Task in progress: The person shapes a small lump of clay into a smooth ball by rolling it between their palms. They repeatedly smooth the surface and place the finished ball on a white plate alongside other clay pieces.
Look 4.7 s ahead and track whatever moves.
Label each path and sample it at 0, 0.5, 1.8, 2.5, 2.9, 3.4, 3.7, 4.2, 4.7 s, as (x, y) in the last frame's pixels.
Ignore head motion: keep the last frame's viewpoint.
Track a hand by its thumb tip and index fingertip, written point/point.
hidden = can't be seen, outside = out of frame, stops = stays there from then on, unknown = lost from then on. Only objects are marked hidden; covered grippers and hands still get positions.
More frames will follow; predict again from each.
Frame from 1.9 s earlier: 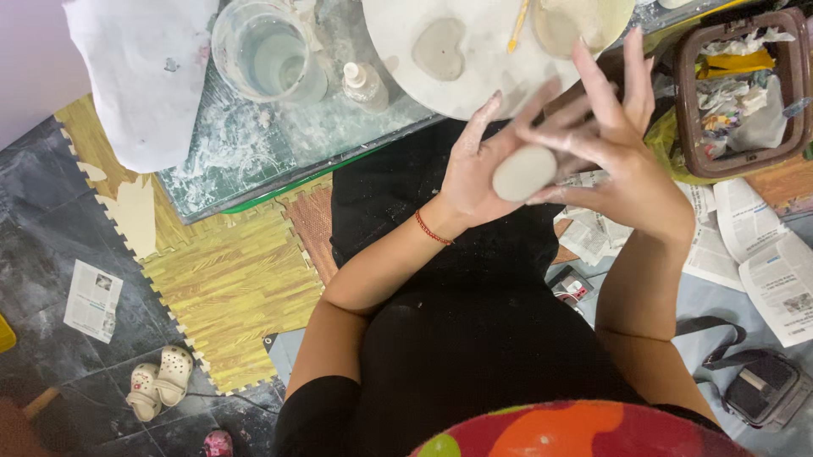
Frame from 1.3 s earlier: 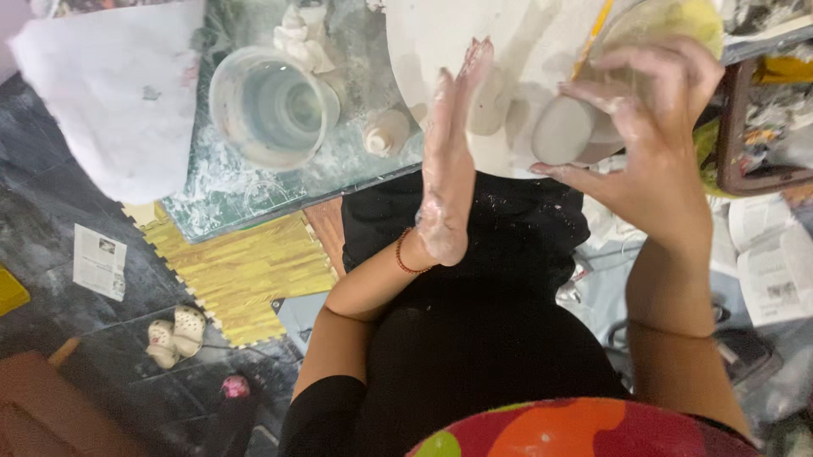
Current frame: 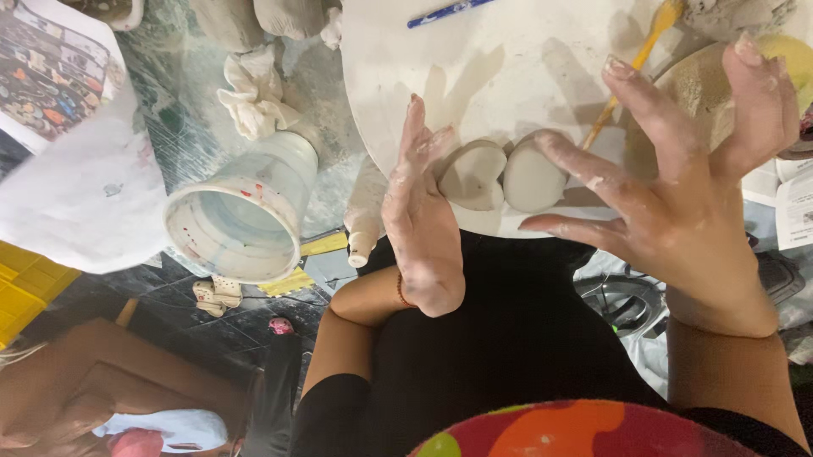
smooth oval clay piece: (535, 175) (536, 183) (559, 104) stops
round white plate: (533, 83) (533, 83) (541, 90) (526, 109) (502, 140) (507, 167) stops
left hand: (428, 263)/(422, 160) (525, 239)/(507, 179) (546, 273)/(500, 154) (604, 321)/(568, 247) (579, 306)/(554, 271) (514, 288)/(494, 213) (421, 389)/(350, 328) (222, 346)/(114, 339) (191, 299)/(99, 281)
right hand: (548, 232)/(556, 151) (546, 233)/(564, 148) (575, 243)/(620, 139) (637, 204)/(641, 146) (584, 186)/(605, 115) (526, 243)/(525, 184) (420, 387)/(377, 326) (221, 380)/(152, 327) (194, 356)/(124, 284)

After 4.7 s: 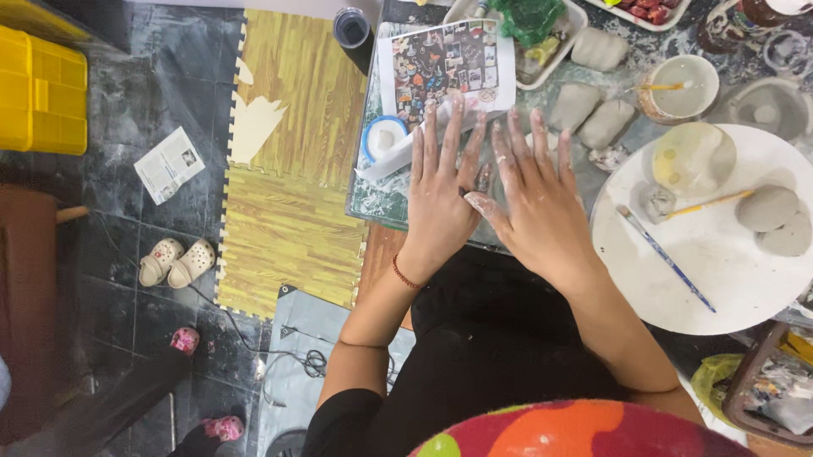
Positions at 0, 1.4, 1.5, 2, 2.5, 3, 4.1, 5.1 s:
smooth oval clay piece: (766, 208) (766, 208) (766, 208) (766, 208) (766, 208) (790, 185) (792, 234) outside
heart-shaped clay piece: (788, 235) (788, 235) (788, 235) (788, 235) (788, 235) (791, 212) (782, 266) outside
left hand: (483, 170)/(481, 118) (521, 110)/(545, 67) (528, 103)/(555, 61) (574, 90)/(617, 43) (659, 262)/(719, 215) (741, 233)/(796, 179) (728, 247)/outside outside
right hand: (472, 199)/(502, 129) (579, 90)/(586, 61) (589, 80)/(595, 52) (624, 94)/(629, 33) (761, 218)/outside (741, 236)/outside (741, 272)/outside (805, 313)/outside

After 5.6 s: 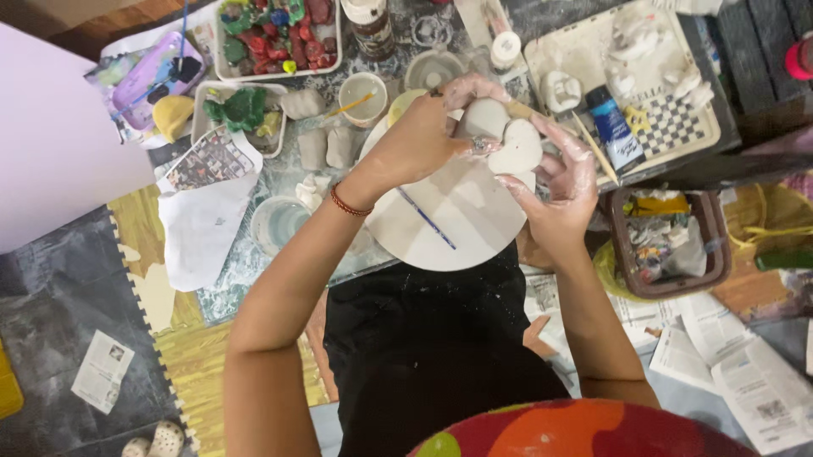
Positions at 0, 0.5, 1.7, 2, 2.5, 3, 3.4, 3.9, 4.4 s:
smooth oval clay piece: (484, 121) (484, 100) (567, 15) outside outside outside outside outside outside
heart-shaped clay piece: (516, 149) (518, 135) (603, 54) outside outside outside outside outside outside
left hand: (491, 152)/(500, 102) (488, 132)/(504, 63) (572, 7)/outside outside outside outside outside outside outside
right hand: (501, 181)/(548, 128) (499, 168)/(557, 109) (577, 84)/(651, 12) outside outside outside outside outside outside

